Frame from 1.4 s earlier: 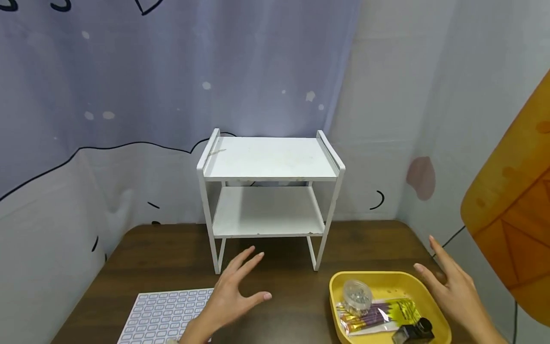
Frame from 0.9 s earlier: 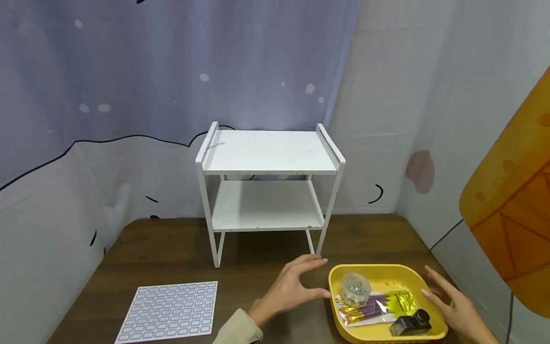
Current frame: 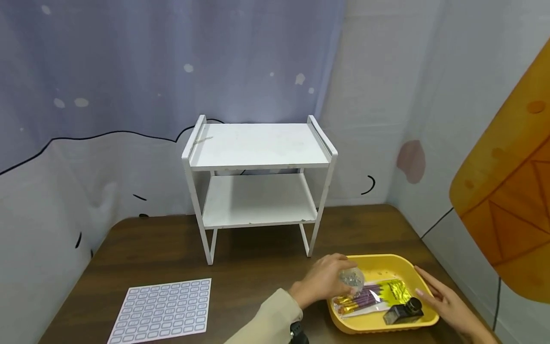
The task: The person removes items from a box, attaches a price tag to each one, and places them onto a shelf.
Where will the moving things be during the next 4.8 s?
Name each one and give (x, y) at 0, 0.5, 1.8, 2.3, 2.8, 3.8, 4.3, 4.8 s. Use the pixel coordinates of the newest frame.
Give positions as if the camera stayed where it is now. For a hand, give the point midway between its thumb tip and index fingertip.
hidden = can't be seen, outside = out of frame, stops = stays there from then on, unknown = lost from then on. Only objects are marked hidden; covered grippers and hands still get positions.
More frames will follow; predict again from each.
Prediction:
small clear round jar: (352, 280) (355, 280) (360, 288) (366, 281) (318, 285) (265, 302) stops
left hand: (351, 277) (357, 279) (361, 289) (369, 284) (322, 291) (267, 305) (232, 285) (152, 296)
right hand: (409, 276) (410, 276) (411, 275) (410, 275) (410, 275) (411, 276) (433, 246) (370, 231)

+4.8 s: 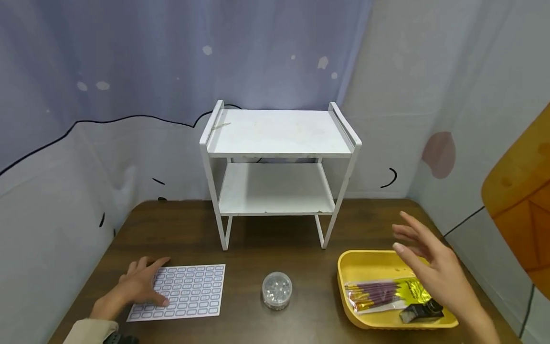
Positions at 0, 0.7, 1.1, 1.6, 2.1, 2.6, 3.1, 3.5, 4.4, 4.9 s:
sheet of blue-bordered labels: (179, 291) (179, 294) (179, 299) (196, 298) (246, 308) (269, 292) (276, 290) (280, 287) (284, 278) (282, 277)
left hand: (169, 278) (172, 282) (170, 286) (182, 283) (221, 273) (225, 248) (232, 247) (237, 251) (241, 247) (247, 249)
right hand: (392, 228) (300, 251) (282, 262) (267, 269) (275, 268) (300, 257) (307, 257) (311, 255) (316, 255) (316, 252)

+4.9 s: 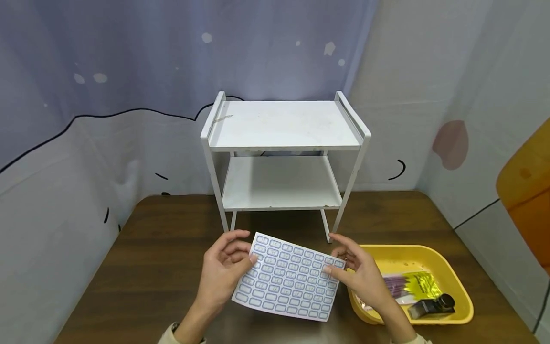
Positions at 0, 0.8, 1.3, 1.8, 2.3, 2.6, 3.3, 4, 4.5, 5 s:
left hand: (252, 246) (254, 247) (264, 252) (263, 249) (271, 248) (272, 249) (268, 246) stops
right hand: (323, 249) (310, 261) (303, 255) (305, 247) (280, 258) (280, 255) stops

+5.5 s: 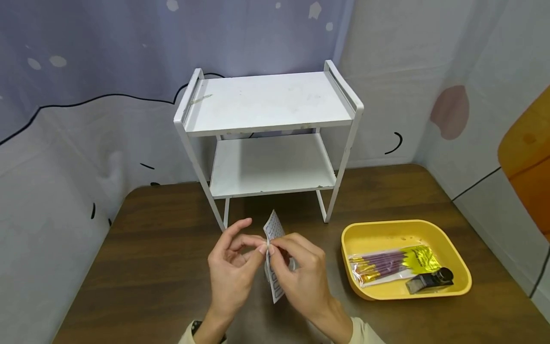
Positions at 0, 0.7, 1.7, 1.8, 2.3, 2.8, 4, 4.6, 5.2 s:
sheet of blue-bordered labels: (275, 257) (273, 255) (272, 258) (272, 258) (271, 259) (270, 262) (268, 267) (268, 267) (269, 260)
left hand: (257, 232) (256, 233) (254, 233) (254, 232) (252, 230) (250, 230) (250, 230) (246, 230) (242, 229)

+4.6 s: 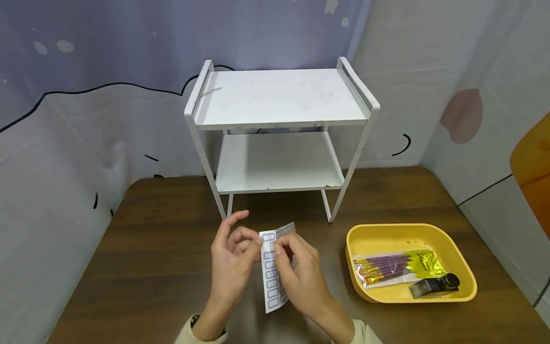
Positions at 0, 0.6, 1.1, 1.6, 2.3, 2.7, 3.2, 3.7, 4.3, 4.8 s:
sheet of blue-bordered labels: (275, 267) (276, 260) (264, 263) (226, 270) (203, 281) stops
small white price label: (271, 247) (276, 244) (279, 243) (301, 237) (305, 244) (305, 247) (308, 246) stops
left hand: (253, 228) (248, 226) (229, 225) (178, 232) (159, 249) (154, 246) (232, 249) (281, 270) stops
right hand: (273, 249) (278, 247) (283, 246) (303, 240) (307, 245) (308, 248) stops

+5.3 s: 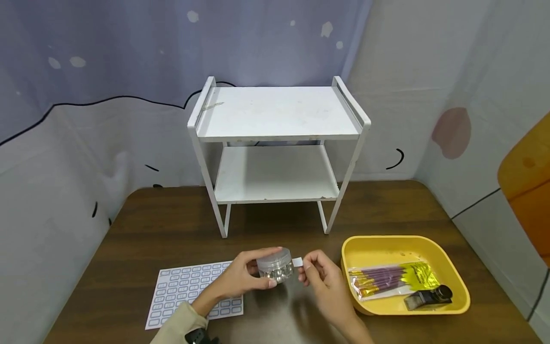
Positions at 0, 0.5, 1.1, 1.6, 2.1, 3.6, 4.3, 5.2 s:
small white price label: (297, 262) (295, 260) (292, 263) (290, 266) (290, 270) (287, 280) (285, 278) (276, 275)
right hand: (300, 262) (296, 262) (292, 264) (287, 266) (289, 269) (287, 261) (286, 257) (311, 217)

